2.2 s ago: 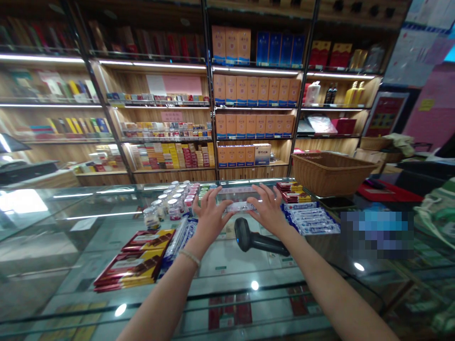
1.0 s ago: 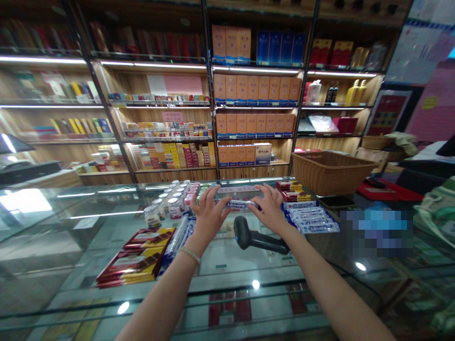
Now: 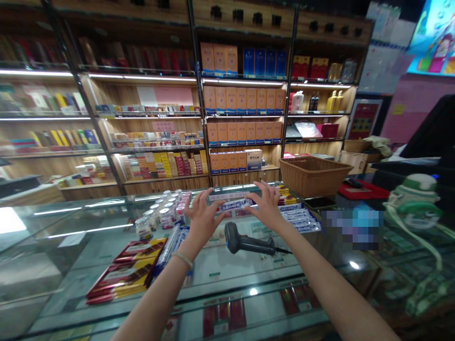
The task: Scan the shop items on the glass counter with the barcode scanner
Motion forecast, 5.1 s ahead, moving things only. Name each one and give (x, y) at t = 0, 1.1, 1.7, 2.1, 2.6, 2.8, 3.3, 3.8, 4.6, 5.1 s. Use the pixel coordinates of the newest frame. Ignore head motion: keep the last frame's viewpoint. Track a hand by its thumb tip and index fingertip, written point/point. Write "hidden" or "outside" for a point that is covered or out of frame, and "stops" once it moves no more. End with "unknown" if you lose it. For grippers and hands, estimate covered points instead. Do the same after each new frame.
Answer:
blue and white candy stick pack: (235, 204) (305, 207) (314, 218) (311, 221) (310, 220) (310, 220) (311, 221) (307, 224) (307, 224) hidden
left hand: (225, 211)/(223, 204) (288, 219)/(288, 211) (294, 226)/(297, 220) (294, 230)/(297, 225) (292, 228)/(295, 221) (292, 227)/(295, 219) (294, 226)/(296, 218) (299, 226)/(299, 213) (289, 217)/(287, 204) (262, 215)/(261, 202)
right hand: (247, 206)/(247, 199) (312, 214)/(311, 206) (319, 223)/(317, 216) (317, 227)/(315, 220) (316, 224)/(313, 217) (316, 224)/(312, 216) (315, 224)/(311, 215) (311, 224)/(308, 210) (304, 219)/(302, 204) (282, 216)/(280, 201)

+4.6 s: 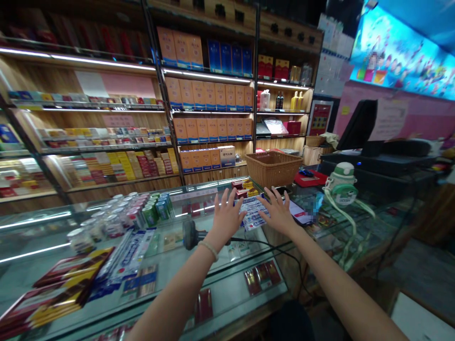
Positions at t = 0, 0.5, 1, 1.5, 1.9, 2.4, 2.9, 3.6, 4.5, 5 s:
blue and white candy stick pack: hidden hidden hidden hidden hidden hidden (132, 254) (133, 251) (144, 251) (163, 225)
left hand: (245, 211)/(243, 199) (218, 213)/(218, 200) (192, 220)/(192, 208) (162, 233)/(162, 221) (135, 242)/(135, 230) (132, 256)/(129, 245) (137, 269)/(130, 262) (141, 274)/(136, 270) (131, 266)/(131, 266) (146, 234)/(146, 236)
right hand: (259, 211)/(258, 198) (239, 212)/(237, 197) (221, 217)/(218, 203) (190, 227)/(188, 212) (174, 230)/(174, 214) (155, 234)/(151, 218) (150, 247)/(139, 236) (152, 246)/(143, 247) (163, 232)/(161, 232) (183, 216)/(183, 215)

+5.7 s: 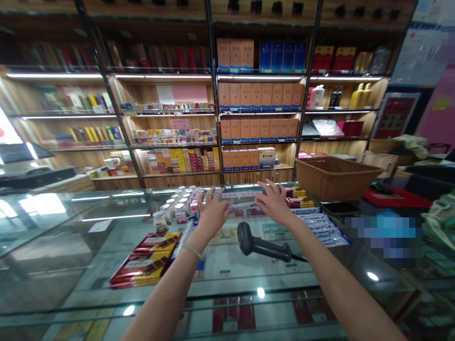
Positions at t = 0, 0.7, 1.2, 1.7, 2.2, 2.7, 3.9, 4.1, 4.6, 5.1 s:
right hand: (258, 203)/(257, 203) (258, 206)/(255, 205) (251, 249)/(253, 232) (254, 249)/(254, 240) (260, 246)/(261, 233) (260, 245)/(262, 237) (252, 254)/(254, 243) (252, 255)/(253, 239) (256, 215)/(256, 202) (254, 214)/(252, 204)

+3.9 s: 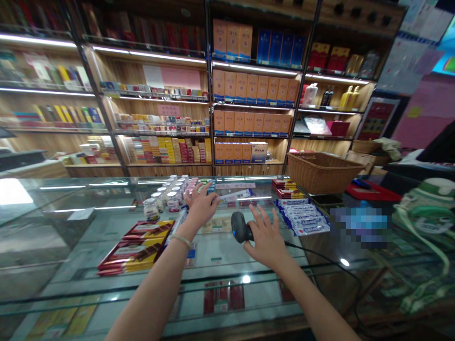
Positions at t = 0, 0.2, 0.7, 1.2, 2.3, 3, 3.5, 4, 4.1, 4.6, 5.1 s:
blue and white candy stick pack: (235, 196) (235, 196) (237, 197) (235, 199) (236, 200) (238, 200) (238, 200) (239, 197) (239, 197) (243, 191) (270, 191)
left hand: (217, 199)/(218, 201) (218, 199)/(219, 201) (219, 200)/(220, 202) (219, 201)/(219, 203) (223, 198)/(225, 204) (227, 205)/(228, 195) (226, 203)/(225, 198) (224, 200)/(221, 195) (223, 200)/(221, 195) (227, 195)/(224, 190) (252, 197)/(252, 190)
right hand: (245, 241)/(247, 230) (245, 241)/(246, 226) (250, 203)/(251, 192) (247, 204)/(246, 194) (248, 201)/(247, 199) (250, 200)/(249, 201) (249, 201)/(249, 201) (250, 202)/(252, 194) (250, 201)/(252, 195) (256, 194)/(256, 187) (282, 194)/(284, 188)

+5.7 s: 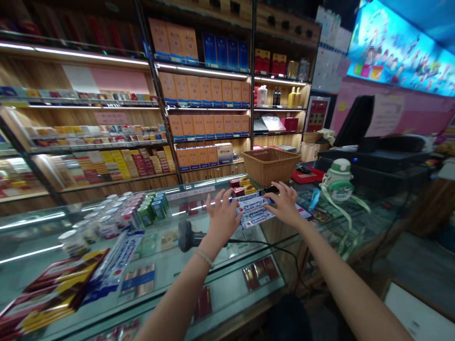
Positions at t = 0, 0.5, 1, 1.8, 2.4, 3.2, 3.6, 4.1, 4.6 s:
blue and white candy stick pack: (252, 202) (258, 212) (259, 214) (260, 216) (260, 216) hidden hidden hidden hidden
left hand: (239, 213)/(238, 209) (248, 224)/(249, 220) (250, 225)/(249, 221) (255, 225)/(254, 209) (254, 220)/(251, 204) (203, 221)/(201, 207) (175, 231)/(174, 216) (136, 249)/(137, 232) (77, 274)/(82, 256)
right hand: (265, 204)/(265, 199) (275, 215)/(272, 210) (275, 217)/(271, 212) (270, 218)/(266, 205) (266, 219)/(264, 202) (226, 218)/(223, 202) (199, 228)/(195, 210) (175, 239)/(174, 221) (116, 269)/(124, 244)

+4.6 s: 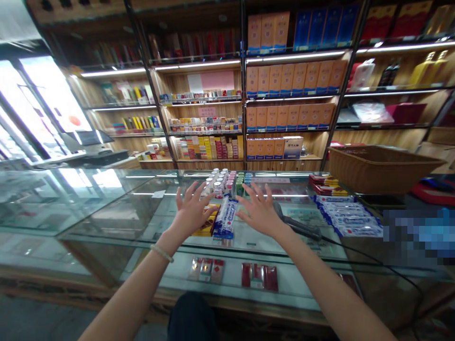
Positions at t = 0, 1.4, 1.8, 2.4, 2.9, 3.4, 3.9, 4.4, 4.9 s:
red and yellow chocolate bar: hidden (197, 226) (198, 227) (212, 208) (243, 192) (266, 187) (277, 178) (277, 181) (278, 182)
left hand: (214, 207)/(214, 197) (184, 235)/(188, 218) (184, 238)/(186, 220) (200, 219)/(196, 200) (234, 201)/(228, 184) (256, 195)/(252, 178) (266, 184)/(265, 170) (266, 187)/(265, 174) (277, 193)/(277, 172)
right hand: (236, 213)/(237, 198) (206, 236)/(211, 215) (206, 238)/(214, 220) (225, 219)/(228, 200) (258, 203)/(258, 185) (282, 197)/(282, 179) (292, 186)/(292, 171) (290, 189)/(290, 175) (288, 191)/(290, 176)

